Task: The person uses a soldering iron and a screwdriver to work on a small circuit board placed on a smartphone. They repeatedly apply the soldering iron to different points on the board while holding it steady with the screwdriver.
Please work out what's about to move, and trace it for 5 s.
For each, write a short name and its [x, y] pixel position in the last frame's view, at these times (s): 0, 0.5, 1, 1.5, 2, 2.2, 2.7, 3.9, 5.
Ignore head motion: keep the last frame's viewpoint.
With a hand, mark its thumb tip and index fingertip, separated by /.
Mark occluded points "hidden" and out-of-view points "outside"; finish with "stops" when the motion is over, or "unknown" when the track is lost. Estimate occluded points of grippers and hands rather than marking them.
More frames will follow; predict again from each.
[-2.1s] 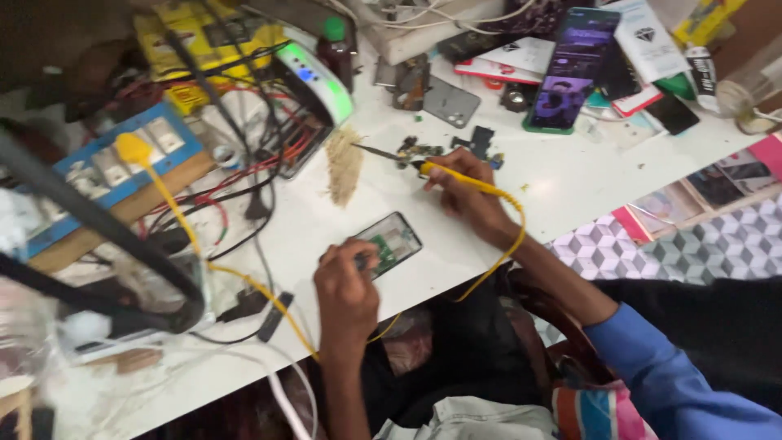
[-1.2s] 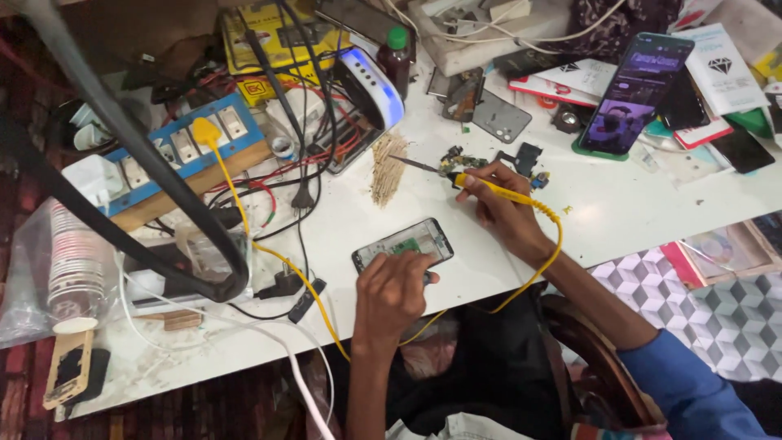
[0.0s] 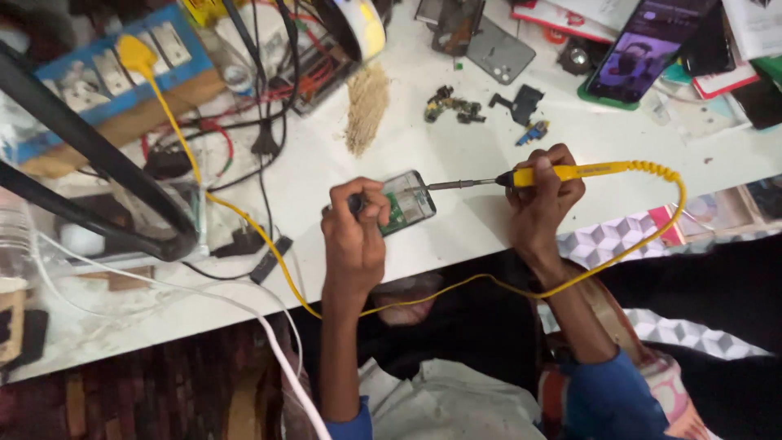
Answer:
yellow soldering iron: [528, 177] [515, 189] [510, 193] [509, 200] [470, 195] [482, 188] [461, 136] [442, 151] [448, 135]
small dark-handled screwdriver: [358, 204] [347, 212] [352, 219] [352, 220] [356, 211] [352, 213] [351, 211] [355, 235] [347, 222]
left hand: [373, 198]/[371, 187] [361, 204]/[362, 179] [366, 211]/[366, 179] [363, 209]/[364, 183] [367, 199]/[366, 170] [369, 205]/[365, 169] [366, 204]/[362, 171] [370, 221]/[365, 190] [362, 211]/[356, 178]
right hand: [543, 158]/[537, 174] [526, 165]/[524, 186] [524, 166]/[519, 188] [518, 173]/[523, 195] [439, 180]/[478, 204] [472, 161]/[488, 195] [459, 142]/[465, 139] [439, 158]/[442, 153] [446, 139]/[457, 144]

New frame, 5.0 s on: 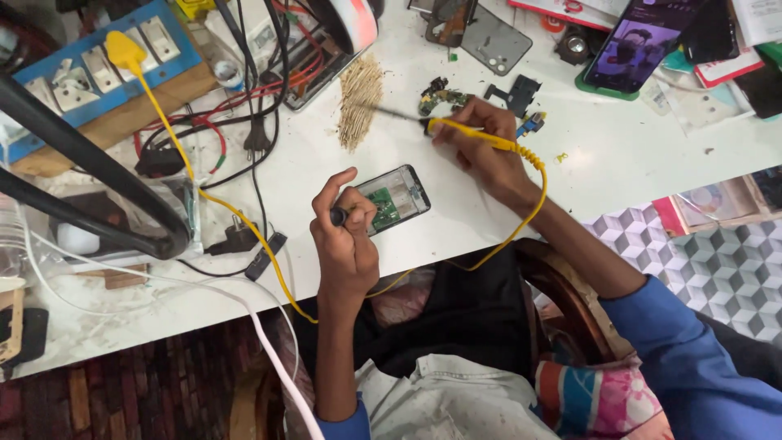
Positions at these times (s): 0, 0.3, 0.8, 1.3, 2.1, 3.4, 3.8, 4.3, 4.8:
yellow soldering iron: [444, 127] [466, 121] [516, 151] [508, 184] [508, 189] [463, 197] [458, 201] [468, 207] [469, 100]
small dark-handled screwdriver: [341, 216] [340, 215] [323, 216] [339, 218] [345, 227] [348, 218] [350, 220] [334, 213] [336, 209]
left hand: [356, 205]/[350, 172] [355, 203]/[347, 170] [340, 205]/[326, 179] [351, 210]/[339, 172] [361, 214]/[350, 179] [363, 208]/[350, 168] [365, 209]/[353, 172] [353, 201]/[339, 167] [353, 197]/[341, 163]
right hand: [442, 131]/[453, 136] [469, 130]/[480, 120] [537, 155]/[512, 140] [524, 157]/[514, 178] [522, 163]/[511, 187] [451, 176]/[463, 200] [437, 191]/[446, 199] [458, 194]/[462, 211] [465, 92]/[473, 101]

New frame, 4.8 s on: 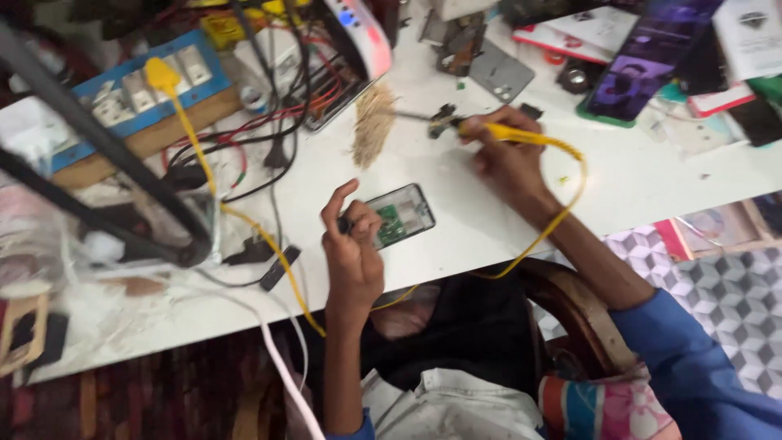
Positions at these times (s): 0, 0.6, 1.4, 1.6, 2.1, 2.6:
yellow soldering iron: [474, 127] [460, 142] [488, 131] [517, 160] [517, 207] [506, 202]
small dark-handled screwdriver: [347, 226] [356, 243] [346, 231] [344, 230] [345, 233] [349, 238]
left hand: [363, 215]/[353, 183] [372, 233]/[362, 200] [363, 219]/[351, 188] [361, 221]/[351, 189] [362, 224]/[352, 191] [364, 230]/[355, 197]
right hand: [470, 120]/[478, 128] [456, 143]/[463, 147] [485, 148]/[487, 130] [525, 164]/[519, 154] [526, 190]/[525, 204] [515, 185]/[515, 200]

